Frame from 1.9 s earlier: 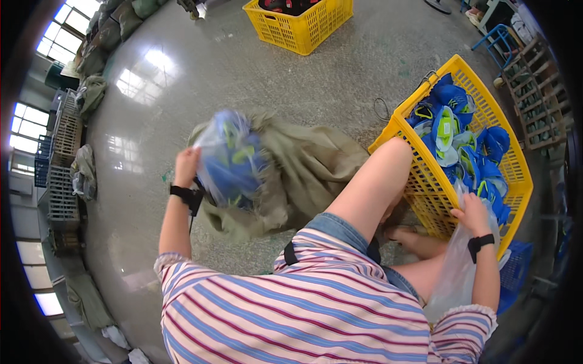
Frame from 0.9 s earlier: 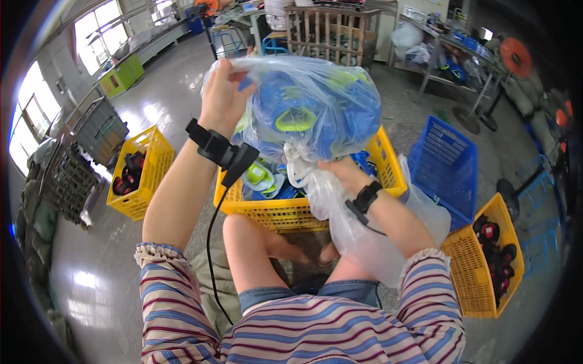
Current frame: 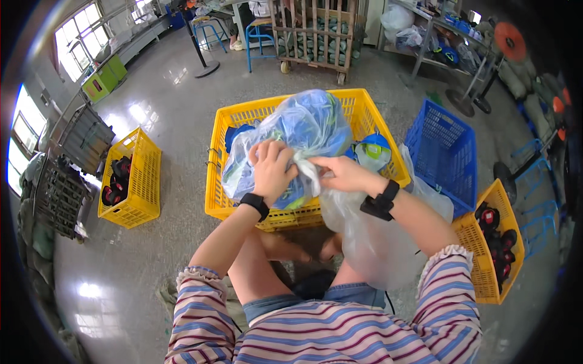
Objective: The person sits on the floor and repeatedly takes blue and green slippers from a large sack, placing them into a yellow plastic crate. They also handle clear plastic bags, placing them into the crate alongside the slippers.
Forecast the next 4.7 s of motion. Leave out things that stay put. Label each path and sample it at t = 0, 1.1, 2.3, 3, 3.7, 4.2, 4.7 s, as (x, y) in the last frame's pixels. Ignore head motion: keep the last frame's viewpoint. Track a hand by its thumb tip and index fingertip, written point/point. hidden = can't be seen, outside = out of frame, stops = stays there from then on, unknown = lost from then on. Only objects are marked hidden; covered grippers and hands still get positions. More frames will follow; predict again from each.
clear plastic bag of blue slippers: (291, 138) (259, 152) (208, 90) (330, 123) (287, 122) (258, 83) (227, 74)
empty translucent plastic bag: (373, 238) (357, 211) (258, 155) (337, 210) (342, 204) (362, 134) (340, 105)
left hand: (291, 167)/(289, 154) (233, 136)/(236, 131) (196, 102)/(188, 100) (288, 153)/(289, 148) (238, 147)/(236, 141) (188, 42)/(184, 34) (154, 7)/(145, 2)
right hand: (322, 185)/(313, 163) (317, 121)/(319, 117) (307, 36)/(298, 35) (352, 143)/(356, 138) (363, 152)/(362, 145) (376, 30)/(383, 28) outside

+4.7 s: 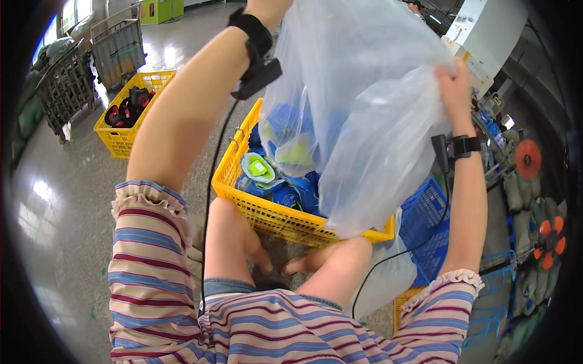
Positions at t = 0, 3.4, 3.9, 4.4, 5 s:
olive green woven sack: hidden (175, 276) (91, 283) (95, 289) (95, 289)
empty translucent plastic bag: (383, 155) hidden (387, 223) (429, 272) (372, 241)
knotted clear plastic bag of blue slippers: hidden hidden (25, 176) (237, 112) (294, 157)
left hand: outside (114, 263)/(120, 261) unknown

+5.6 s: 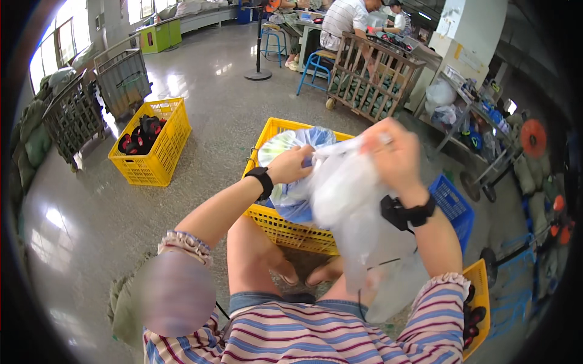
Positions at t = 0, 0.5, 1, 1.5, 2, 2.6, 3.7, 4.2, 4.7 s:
empty translucent plastic bag: (364, 223) (346, 259) (374, 243) (380, 243) (331, 225) (334, 208) (374, 215) (445, 225) (397, 180)
knotted clear plastic bag of blue slippers: (301, 173) (307, 176) (326, 155) (330, 166) (290, 143) (284, 112) (327, 158) (318, 151) (314, 167)
left hand: (307, 167)/(312, 150) (335, 159)/(335, 149) (278, 106)/(277, 108) (295, 137)/(296, 129) (250, 155)/(265, 155) (213, 140)/(232, 130) (292, 193)/(314, 176) (318, 159)/(321, 158) (334, 208)/(337, 206)
right hand: (364, 139)/(365, 138) (341, 179)/(344, 157) (404, 132)/(411, 137) (398, 103)/(403, 110) (378, 86)/(377, 92) (366, 87)/(367, 91) (428, 164)/(429, 164) (482, 139)/(483, 132) (322, 136)/(312, 129)

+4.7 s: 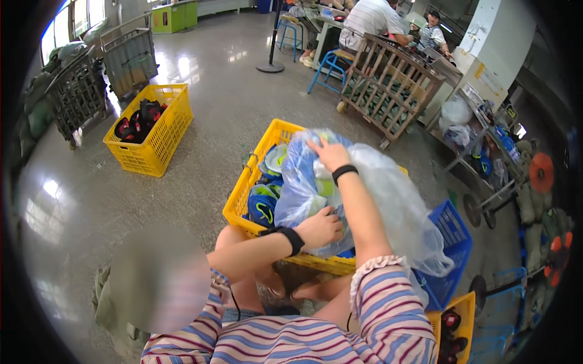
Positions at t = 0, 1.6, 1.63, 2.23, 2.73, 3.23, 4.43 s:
empty translucent plastic bag: (401, 209) (375, 272) (366, 280) (356, 272) (332, 276) (339, 262) (320, 268)
knotted clear plastic bag of blue slippers: (312, 187) (331, 188) (330, 188) (317, 192) (334, 189) (375, 199) (310, 180)
left hand: (329, 236)/(332, 234) (308, 198)/(313, 192) (305, 201)/(310, 195) (285, 127)/(283, 126) (328, 188)/(340, 169) (385, 249)/(399, 238) (266, 150)/(272, 144)
right hand: (325, 150)/(315, 141) (388, 204)/(392, 195) (374, 210)/(377, 199) (391, 188)/(391, 188) (379, 206)/(379, 201) (357, 205)/(358, 203) (309, 196)/(321, 190)

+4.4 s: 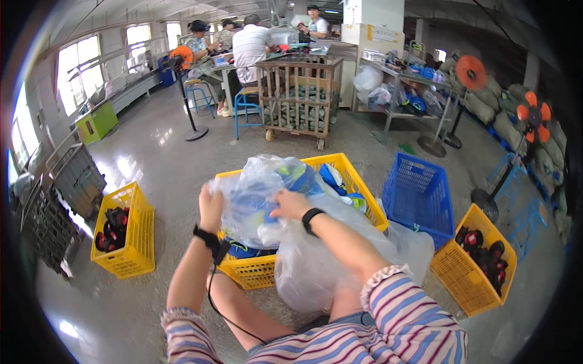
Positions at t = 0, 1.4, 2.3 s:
empty translucent plastic bag: (314, 264) (287, 230) (337, 190)
knotted clear plastic bag of blue slippers: (264, 200) (267, 143) (278, 116)
left hand: (220, 193)/(222, 187) (251, 202)/(247, 194) (225, 159)/(222, 154)
right hand: (272, 214)/(280, 205) (302, 134)/(297, 127) (347, 92)/(350, 87)

